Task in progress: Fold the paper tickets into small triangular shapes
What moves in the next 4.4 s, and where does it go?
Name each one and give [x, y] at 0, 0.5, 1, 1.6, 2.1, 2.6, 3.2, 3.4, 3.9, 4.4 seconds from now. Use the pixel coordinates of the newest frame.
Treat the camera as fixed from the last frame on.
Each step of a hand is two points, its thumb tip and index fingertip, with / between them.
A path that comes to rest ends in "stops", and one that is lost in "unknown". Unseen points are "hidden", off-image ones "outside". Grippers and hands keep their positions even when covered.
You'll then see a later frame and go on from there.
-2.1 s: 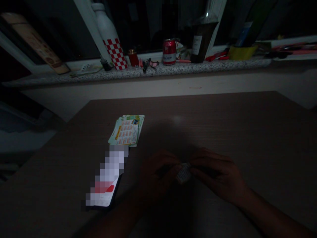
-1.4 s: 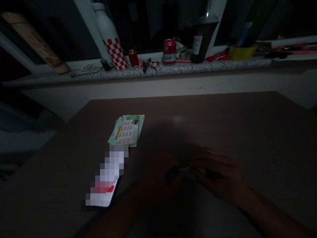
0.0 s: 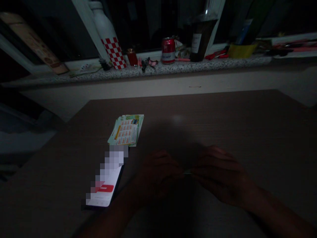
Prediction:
green and white paper ticket: [187, 173] [188, 173] [188, 174] [183, 159] [182, 158] [183, 164] [185, 165] [184, 167] [184, 168] [188, 173]
left hand: [181, 176]/[185, 177] [179, 175]/[183, 177] [177, 175]/[180, 177] [173, 167]/[175, 167] [186, 179]/[185, 164] [176, 167]/[178, 161] [176, 169]/[178, 169] [180, 174]/[182, 176] [186, 178]/[184, 181] [181, 175]/[180, 179]
right hand: [196, 178]/[191, 176] [200, 178]/[194, 175] [201, 178]/[195, 177] [201, 165]/[199, 161] [189, 177]/[183, 161] [194, 170]/[186, 165] [197, 172]/[194, 171] [195, 177]/[191, 176] [193, 181]/[191, 187] [198, 182]/[195, 184]

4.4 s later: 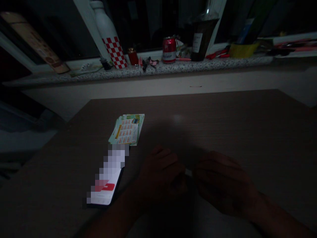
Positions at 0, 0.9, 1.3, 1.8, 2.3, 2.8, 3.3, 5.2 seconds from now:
green and white paper ticket: [188, 172] [186, 168] [191, 174] [192, 176] [197, 179] [193, 170] [185, 163] [191, 169]
left hand: [182, 174]/[181, 178] [181, 174]/[182, 166] [185, 177]/[187, 178] [191, 185]/[190, 189] [189, 188]/[192, 189] [182, 179]/[186, 178] [187, 181]/[189, 169] [189, 177]/[187, 182]
right hand: [198, 181]/[195, 182] [199, 175]/[195, 175] [202, 180]/[197, 179] [196, 185]/[196, 188] [206, 181]/[205, 186] [215, 168]/[210, 170] [197, 179]/[188, 166] unknown

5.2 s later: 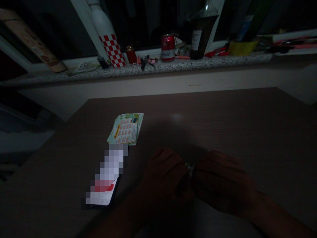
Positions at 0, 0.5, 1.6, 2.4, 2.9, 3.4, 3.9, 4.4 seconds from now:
green and white paper ticket: [190, 169] [189, 166] [193, 173] [195, 170] [187, 157] [188, 160] [183, 164] [185, 164]
left hand: [188, 177]/[186, 181] [173, 168]/[175, 169] [189, 183]/[195, 183] [180, 177]/[186, 178] [186, 175]/[190, 171] [186, 175]/[191, 164] [184, 172]/[185, 175] [187, 176]/[184, 181]

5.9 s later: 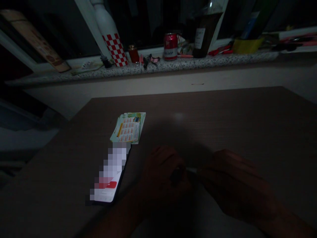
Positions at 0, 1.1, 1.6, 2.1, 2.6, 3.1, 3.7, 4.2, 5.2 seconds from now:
green and white paper ticket: [191, 170] [190, 167] [188, 166] [189, 166] [189, 168] [188, 167] [187, 164] [184, 165] [185, 168]
left hand: [181, 171]/[182, 172] [185, 167]/[188, 168] [183, 167]/[187, 166] [185, 163]/[186, 158] [183, 160]/[184, 158] [181, 159]/[182, 158] [190, 180]/[183, 146] [187, 179]/[185, 156] [187, 179]/[188, 153]
right hand: [203, 177]/[201, 180] [202, 168]/[200, 165] [203, 165]/[195, 163] [198, 159]/[194, 158] [198, 161]/[193, 155] [197, 160]/[195, 161] [196, 157]/[197, 161] [195, 175]/[189, 156] [196, 165]/[193, 171]

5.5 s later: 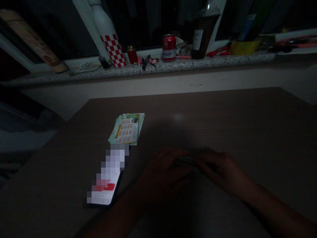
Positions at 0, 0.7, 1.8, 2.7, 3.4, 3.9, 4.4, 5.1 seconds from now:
left hand: [187, 178]/[192, 171] [192, 181]/[195, 178] [179, 177]/[184, 175] [175, 175]/[181, 176] [177, 167]/[178, 168] [178, 159]/[176, 162] [178, 159]/[177, 161] [178, 158]/[175, 160]
right hand: [196, 163]/[193, 168] [198, 161]/[194, 166] [201, 159]/[201, 157] [195, 167]/[186, 159] [194, 168]/[186, 159] [193, 169]/[185, 159] stops

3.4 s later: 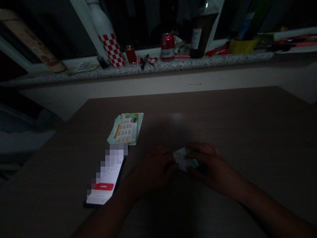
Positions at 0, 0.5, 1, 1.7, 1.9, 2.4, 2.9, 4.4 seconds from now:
left hand: [176, 166]/[176, 167] [177, 159]/[175, 162] [177, 158]/[176, 161] [177, 157]/[174, 160] [177, 157]/[174, 160] [178, 157]/[174, 160] [180, 160]/[175, 159] [185, 166]/[177, 161]
right hand: [193, 168]/[185, 158] [192, 168]/[183, 159] [188, 166]/[184, 160] [190, 167]/[184, 159] [191, 167]/[184, 159] [189, 167]/[178, 158] stops

